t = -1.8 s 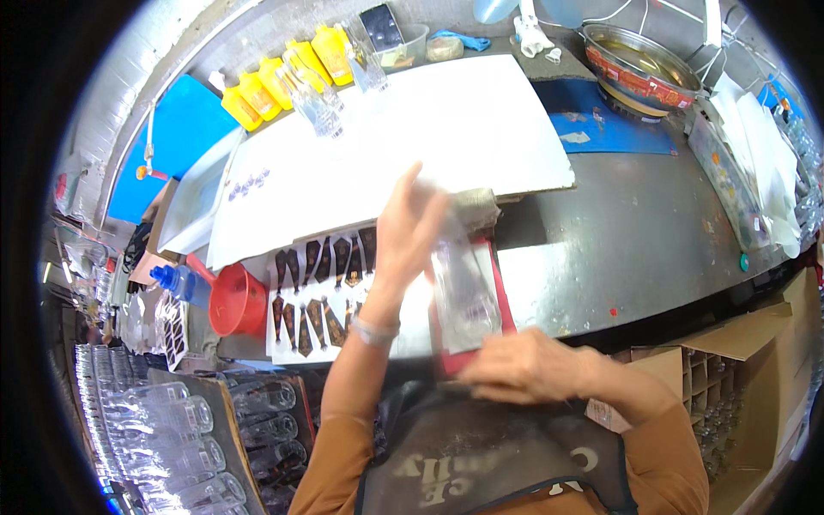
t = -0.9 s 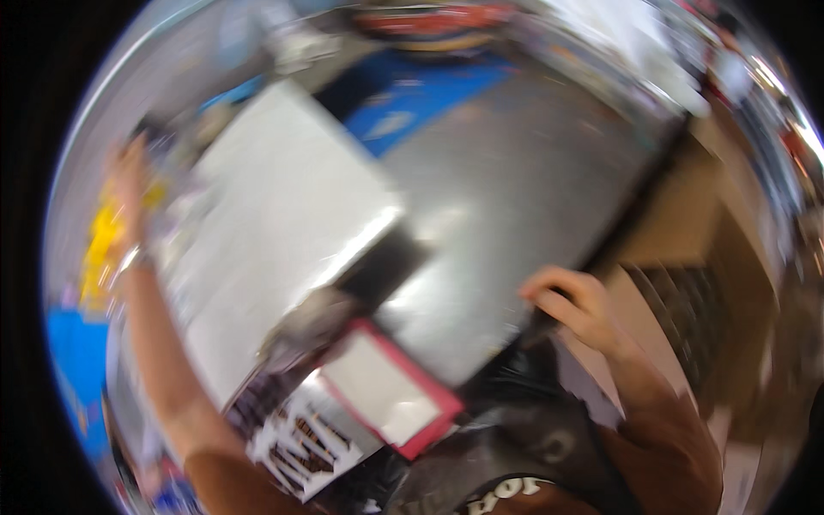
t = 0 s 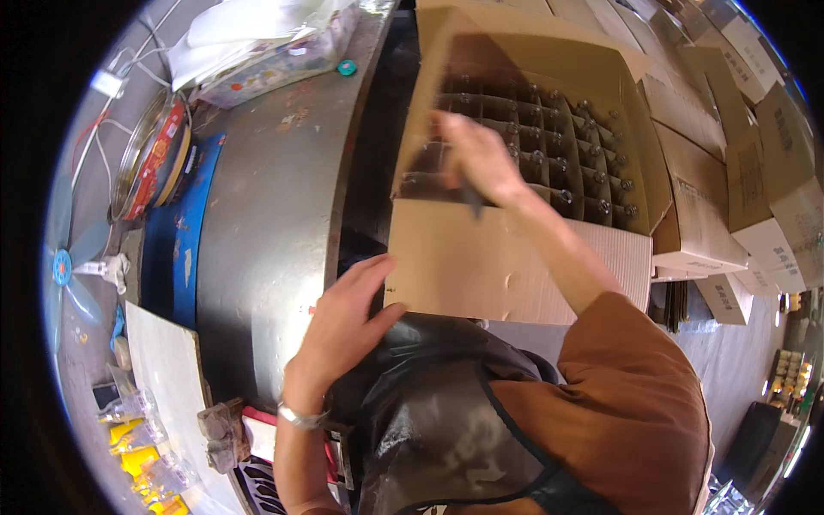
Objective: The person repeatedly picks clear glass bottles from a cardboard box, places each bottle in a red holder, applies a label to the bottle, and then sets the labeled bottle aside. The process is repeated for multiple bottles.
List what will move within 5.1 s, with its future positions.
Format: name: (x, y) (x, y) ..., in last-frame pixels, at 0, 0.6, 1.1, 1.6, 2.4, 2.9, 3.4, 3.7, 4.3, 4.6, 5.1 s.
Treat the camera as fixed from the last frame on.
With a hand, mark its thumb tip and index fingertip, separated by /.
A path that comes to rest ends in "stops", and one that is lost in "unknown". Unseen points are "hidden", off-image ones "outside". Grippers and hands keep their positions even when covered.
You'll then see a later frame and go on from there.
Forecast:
black squeegee card: (472, 200) (523, 187) (557, 180) (537, 213) (214, 290) (476, 123) hidden hidden hidden hidden (255, 302)
clear glass bottle: hidden (518, 149) (516, 160) (421, 213) (215, 342) stops
clear glass bottle: hidden hidden hidden (462, 133) (228, 304) (222, 300) stops
clear glass bottle: hidden hidden hidden hidden hidden hidden (426, 170) (458, 237) (269, 452) (268, 445) (265, 434)
clear glass bottle: hidden hidden hidden hidden hidden hidden hidden hidden hidden (446, 137) (243, 326)
cardboard box with dividers: (528, 167) (508, 159) stops
left hand: (400, 307)/(395, 258) (425, 255)/(416, 220) (421, 267)/(411, 229) (459, 272)/(401, 187) (221, 326)/(190, 333) (199, 359)/(165, 375) (298, 330)/(265, 302) (443, 289)/(382, 211) (243, 458)/(238, 438) (253, 458)/(251, 434) (257, 459)/(249, 435)
right hand: (444, 126)/(435, 142) (505, 161)/(520, 145) (532, 135)/(555, 137) (410, 227)/(424, 122) (169, 323)/(170, 301) (463, 45)/(457, 46) (427, 182)/(430, 162) (483, 218)/(464, 160) (441, 140)/(446, 123) (455, 66)/(452, 50) (202, 313)/(202, 285)

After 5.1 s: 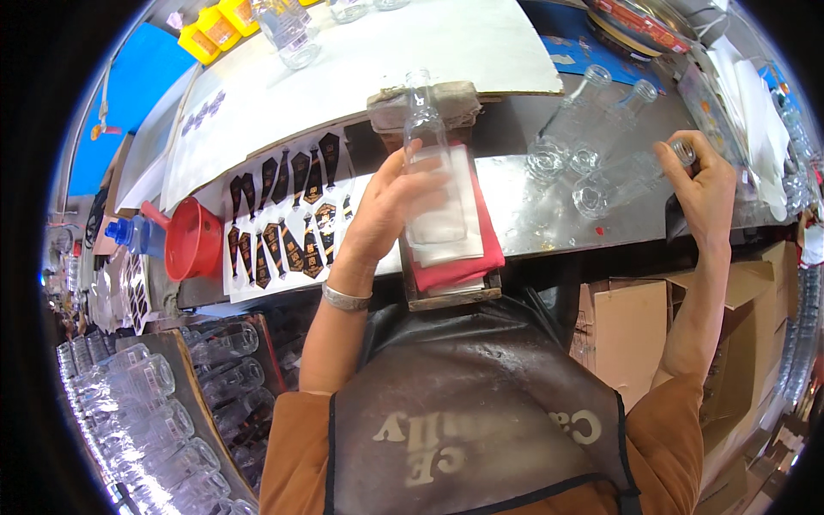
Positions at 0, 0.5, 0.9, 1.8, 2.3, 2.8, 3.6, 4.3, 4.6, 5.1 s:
black squeegee card: (677, 216) (618, 262) (591, 264) (543, 268) (513, 225) (477, 205) (493, 222) (493, 271) stops
clear glass bottle: (627, 179) (613, 163) stops
black and gold tie-shaped label: hidden hidden hidden (322, 162) (436, 182) (436, 189) (434, 183) stops
left hand: (419, 168)/(420, 147) (438, 200)/(403, 163) (421, 215)/(402, 177) (308, 171)/(325, 172) (445, 234)/(434, 221) (437, 200)/(433, 145) (437, 202)/(409, 134) (436, 216)/(407, 168) (431, 210)/(409, 168) (430, 215)/(405, 169)
right hand: (658, 146)/(674, 149) (608, 195)/(620, 149) (468, 248)/(473, 191) (519, 206)/(512, 188) (479, 164)/(475, 154) (437, 135)/(445, 134) (447, 151)/(452, 144) (453, 206)/(460, 180) (454, 205)/(458, 180) (461, 203)/(461, 182)

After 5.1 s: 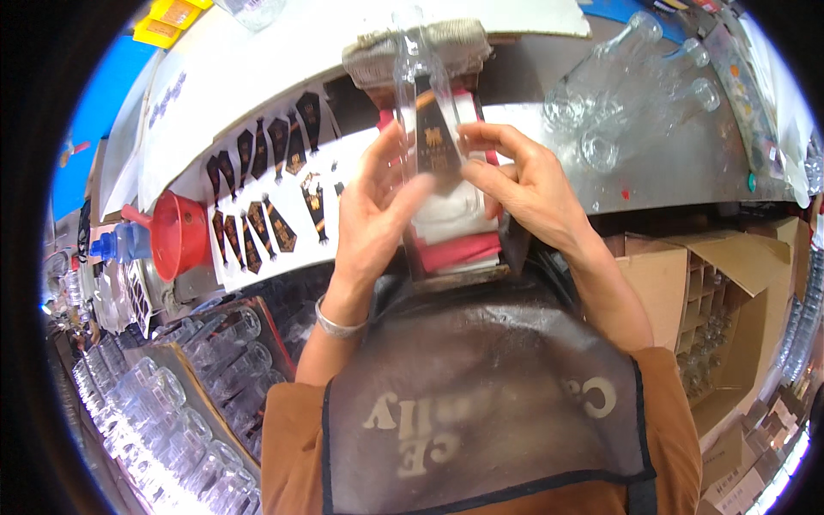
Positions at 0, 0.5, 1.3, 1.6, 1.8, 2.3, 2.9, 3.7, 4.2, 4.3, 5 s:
black squeegee card: (514, 242) (524, 168) (469, 50) (458, 44) (476, 24) (506, 106) (491, 140) (504, 84) (485, 152) (486, 152) (489, 140)
left hand: (429, 183)/(394, 127) (431, 141)/(417, 77) (436, 142)/(420, 79) (435, 144)/(420, 79) (428, 135)/(395, 73) (425, 64)/(408, 92) (412, 70)/(416, 88) (440, 139)/(399, 101) stops
right hand: (467, 167)/(465, 137) (546, 121)/(515, 128) (473, 41)/(455, 17) (459, 34)/(440, 7) (483, 16)/outside (507, 69)/(490, 70) (425, 64)/(441, 100) (505, 60)/(493, 42) (429, 98)/(445, 95) (431, 98)/(445, 94) (423, 68)/(450, 93)

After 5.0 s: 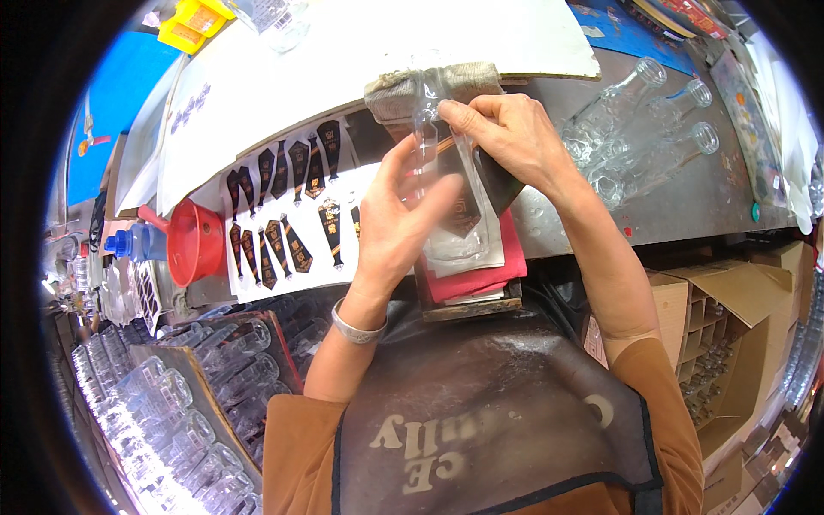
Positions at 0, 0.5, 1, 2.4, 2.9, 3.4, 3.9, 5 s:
black squeegee card: (500, 180) (505, 131) (459, 81) (514, 243) (497, 263) (497, 234) (494, 233) (495, 181)
left hand: (455, 181)/(415, 138) (457, 180)/(415, 138) (454, 181)/(418, 138) (447, 220)/(406, 152) (432, 200)/(408, 153) (439, 154)/(413, 121) (437, 151)/(417, 120) (427, 130)/(410, 119)
right hand: (440, 110)/(465, 132) (485, 89)/(477, 87) (465, 100)/(440, 74) (499, 196)/(489, 185) (461, 211)/(471, 191) (450, 177)/(467, 165) (449, 174)/(466, 164) (446, 103)/(458, 134)

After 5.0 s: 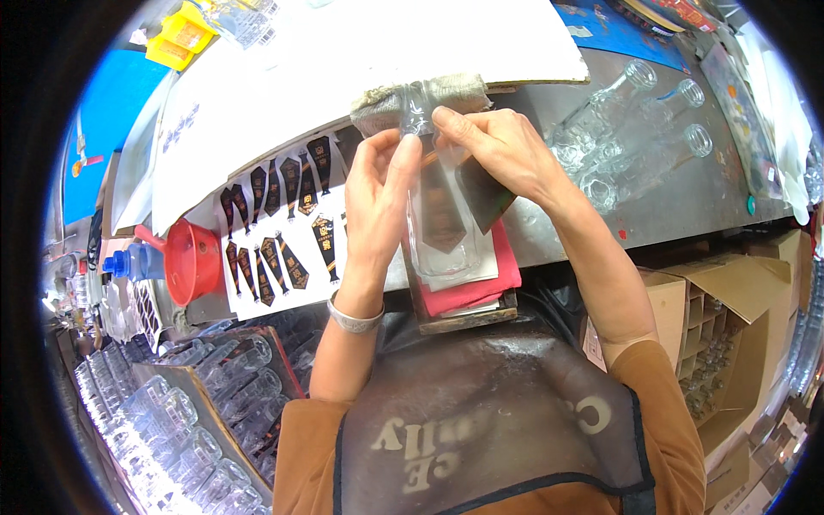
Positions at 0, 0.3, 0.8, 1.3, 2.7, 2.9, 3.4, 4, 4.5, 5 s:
black squeegee card: (485, 193) (481, 195) (480, 184) (517, 178) (460, 154) (451, 216) (459, 204) (454, 248) hidden hidden
clear glass bottle: (434, 184) (434, 184) (435, 183) (436, 184) (434, 181) (431, 182) (433, 178) (435, 183) (432, 168) (451, 168)
black and gold tie-shaped label: (438, 201) (438, 202) (439, 199) (440, 199) (443, 198) (434, 188) (434, 188) (439, 193) (423, 170) (447, 181)
left hand: (414, 145)/(398, 133) (416, 134)/(411, 132) (408, 131)/(415, 136) (414, 119)/(415, 134) (428, 261)/(369, 161) (441, 275)/(385, 183) (441, 274)/(385, 182) (451, 265)/(391, 187) (456, 256)/(398, 180) (212, 118)/(182, 122)
right hand: (432, 117)/(446, 146) (424, 124)/(445, 155) (413, 120)/(450, 153) (504, 112)/(482, 139) (461, 176)/(439, 154) (478, 226)/(459, 208) (472, 194)/(452, 165) (484, 253)/(463, 245) (491, 225)/(482, 209) (527, 216)/(526, 197)

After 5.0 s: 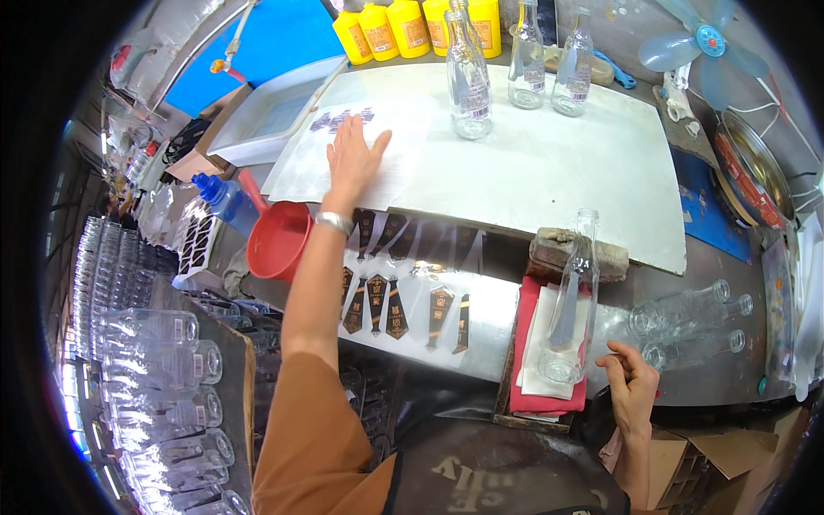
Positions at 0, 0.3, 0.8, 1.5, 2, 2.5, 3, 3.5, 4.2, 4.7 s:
black squeegee card: hidden hidden hidden (570, 407) (594, 399) (613, 366) (606, 339) (614, 292) (592, 323) (575, 345)
transparent barcode label: hidden (379, 135) (395, 191) (572, 328) (576, 326) (575, 327) (575, 328) (573, 328) (569, 309) (561, 321)
left hand: (390, 138)/(358, 118) (401, 155)/(377, 145) (383, 207)/(383, 196) (558, 386)/(578, 352) (561, 336)/(578, 295) unknown
right hand: (607, 360)/(611, 346) (610, 357)/(614, 343) (575, 383)/(593, 336) (563, 377)/(586, 337) (582, 377)/(591, 340) (637, 333)/(608, 336) (615, 333)/(611, 310) (620, 282)/(621, 255) (577, 339)/(573, 329) (593, 359)/(596, 345)

